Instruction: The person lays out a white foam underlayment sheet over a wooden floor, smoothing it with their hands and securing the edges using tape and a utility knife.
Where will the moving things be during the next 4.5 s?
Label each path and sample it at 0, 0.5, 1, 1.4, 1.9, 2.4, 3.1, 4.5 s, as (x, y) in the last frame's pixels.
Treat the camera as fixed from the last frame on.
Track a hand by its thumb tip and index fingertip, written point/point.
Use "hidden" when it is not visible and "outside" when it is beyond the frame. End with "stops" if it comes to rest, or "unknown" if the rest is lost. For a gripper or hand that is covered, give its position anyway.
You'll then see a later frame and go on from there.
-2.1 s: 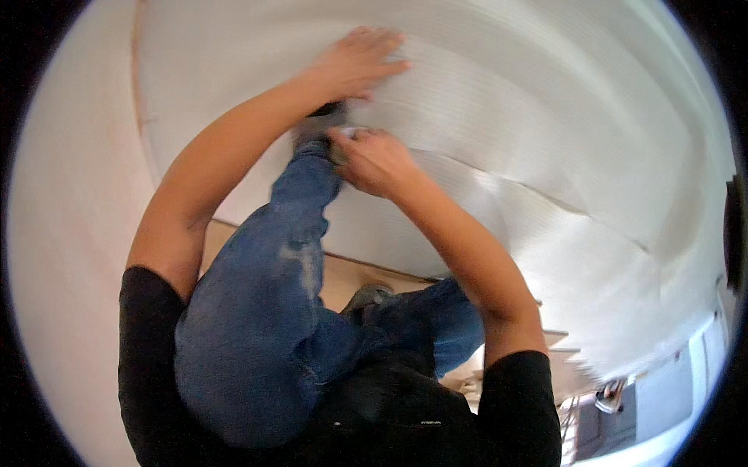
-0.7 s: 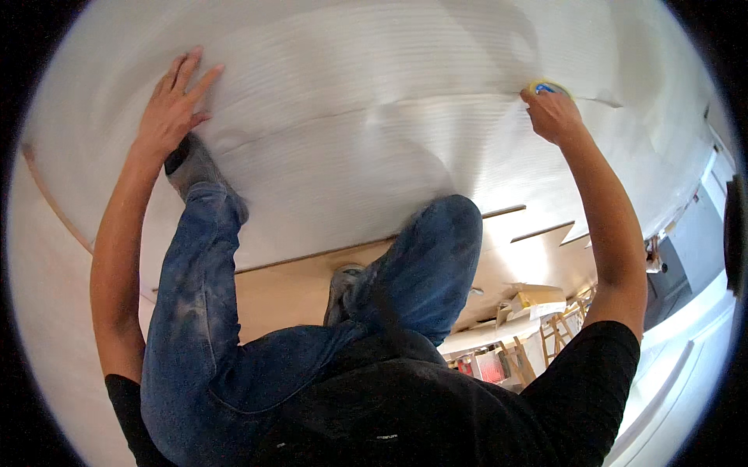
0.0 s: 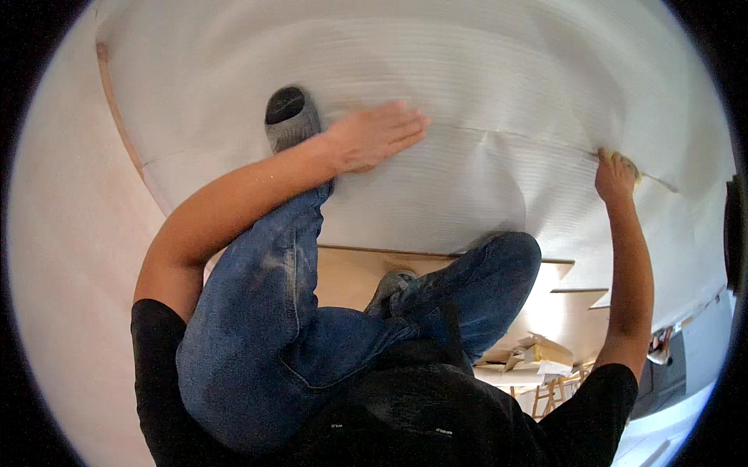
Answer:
green utility knife: hidden hidden hidden hidden (514, 276) (515, 265) (534, 291) (534, 291)
white foam underlayment sheet: (432, 64) (432, 64) (432, 64) (432, 64) (432, 64) (432, 64) (432, 64) (670, 75)
left hand: (391, 145)/(422, 127) (356, 162)/(378, 132) (245, 131)/(241, 105) (246, 157)/(237, 133) (215, 136)/(211, 103) (542, 458)/(645, 393) (647, 124)/(656, 115) (674, 115)/(683, 113)
right hand: (605, 164)/(606, 154) (440, 157)/(457, 123) (421, 160)/(426, 128) (424, 143)/(427, 113) (533, 270)/(550, 266) (495, 260)/(501, 263) (615, 256)/(618, 256) (715, 148)/(716, 164)

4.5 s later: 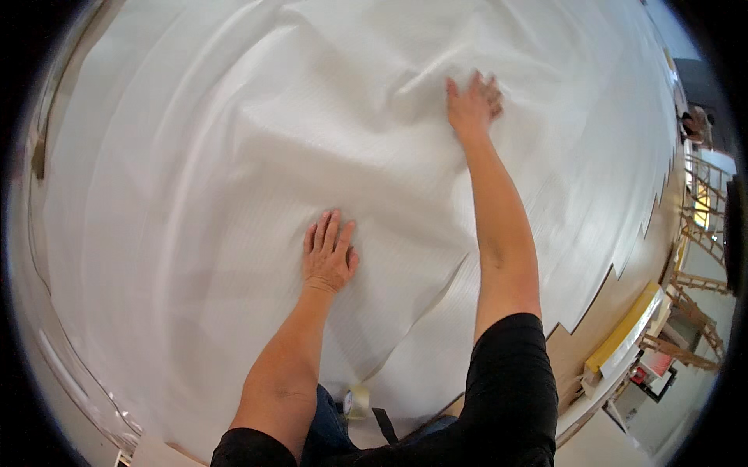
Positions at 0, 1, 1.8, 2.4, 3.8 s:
roll of clear yellowish tape: (356, 403) (356, 403) (356, 403) (351, 406) (470, 292)
white foam underlayment sheet: (327, 169) (351, 268) (311, 342) stops
left hand: (349, 249)/(351, 221) (362, 245)/(359, 218) (316, 310)/(318, 295) (335, 416)/(340, 407) (353, 417)/(353, 396)
right hand: (448, 80)/(482, 74) (473, 161)/(494, 139) (415, 350)/(425, 333) (363, 409)/(346, 403) (469, 325)/(462, 319)

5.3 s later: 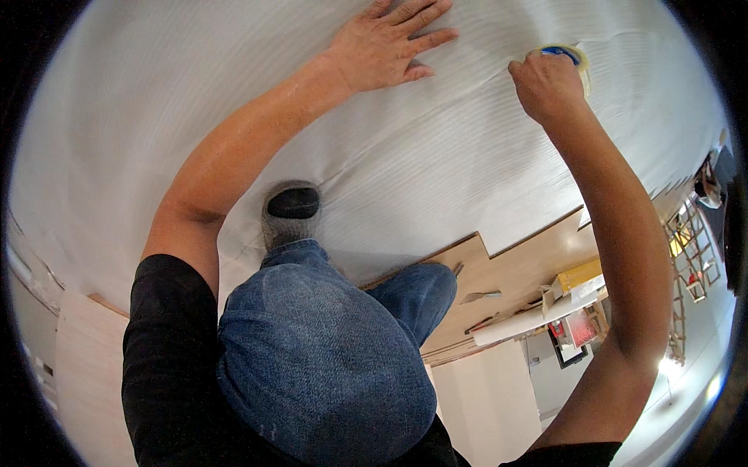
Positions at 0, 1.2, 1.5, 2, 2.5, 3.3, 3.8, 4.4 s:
roll of clear yellowish tape: (563, 68) (526, 71) (562, 79) stops
green utility knife: (457, 270) (457, 270) (457, 270) (457, 270) (484, 286) hidden hidden hidden
left hand: (429, 73)/(450, 30) (400, 155)/(438, 107) (463, 117)/(494, 72) (436, 75)/(464, 38) (180, 341)/(141, 300) unknown
right hand: (531, 80)/(531, 76) (527, 95)/(525, 65) (584, 265)/(596, 247) (451, 273)/(460, 268) (490, 258)/(498, 256) unknown

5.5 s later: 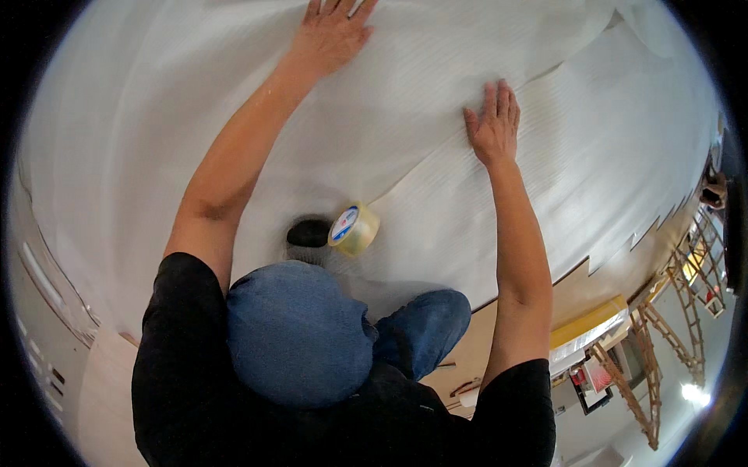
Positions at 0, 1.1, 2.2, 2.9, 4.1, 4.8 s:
roll of clear yellowish tape: (353, 229) (422, 184) (507, 108) (511, 120) (484, 93) (484, 93)
left hand: (371, 27)/outside (394, 134)/(408, 107) (442, 107)/(456, 74) (420, 169)/(443, 136) (357, 207)/(379, 166) (222, 329)/(209, 306)
right hand: (466, 109)/(491, 84) (430, 222)/(428, 220) (499, 129)/(490, 121) (478, 129)/(480, 125) (520, 284)/(535, 281) (418, 325)/(416, 330)

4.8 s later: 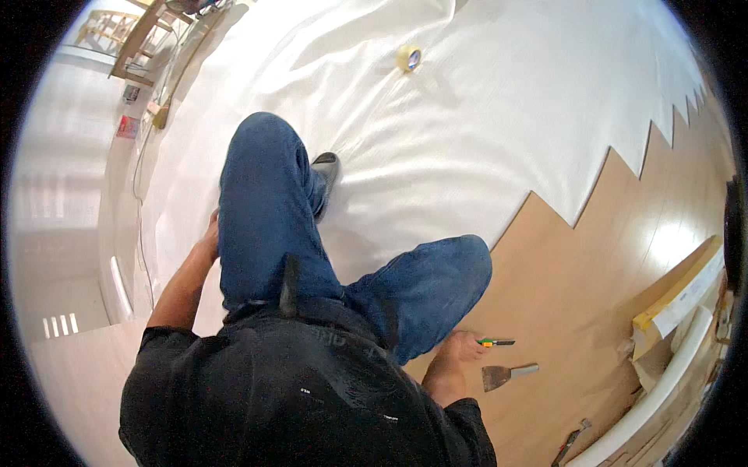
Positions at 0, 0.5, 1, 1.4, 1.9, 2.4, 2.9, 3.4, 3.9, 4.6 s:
green utility knife: (491, 342) (491, 342) (570, 246) (488, 60) (594, 8) outside (582, 14) (574, 5) stops
white foam underlayment sheet: (292, 64) (292, 64) (292, 64) (292, 64) (292, 64) (292, 64) (292, 64) (292, 64) outside outside
left hand: (246, 232)/(246, 212) (295, 181)/(301, 164) (376, 61)/(373, 53) (416, 14)/(409, 6) (426, 19)/(422, 12) (413, 28)/(413, 19) (408, 31)/(410, 23) (414, 14)/(419, 13) outside outside
right hand: (485, 336)/(486, 350) (493, 339)/(493, 349) (578, 258)/(583, 263) (493, 86)/(506, 87) (609, 25)/(616, 27) (597, 11)/(605, 14) (584, 21)/(592, 24) outside outside outside

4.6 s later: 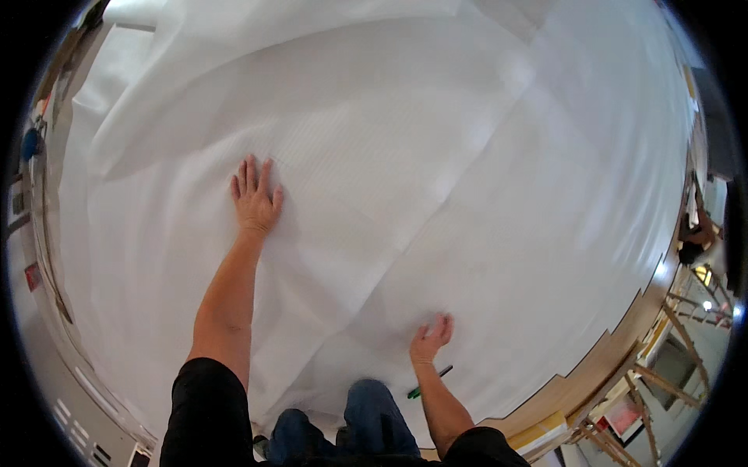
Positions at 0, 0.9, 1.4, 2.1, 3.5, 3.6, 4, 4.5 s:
white foam underlayment sheet: (304, 181) (315, 176) (314, 197) (314, 197) (199, 331) (196, 342) (199, 394) (199, 394)
left hand: (276, 186)/(266, 160) (260, 182)/(248, 159) (388, 111)/(382, 82) (243, 225)/(222, 199) (263, 410)/(253, 412) (251, 398)/(242, 401) (258, 401)/(250, 402) (232, 418)/(234, 421)
right hand: (426, 325)/(441, 315) (452, 154)/(470, 135) (449, 157)/(467, 137) (440, 148)/(463, 127) (295, 312)/(272, 299) (292, 309)/(269, 297) (310, 335)/(292, 322) (244, 412)/(234, 403)

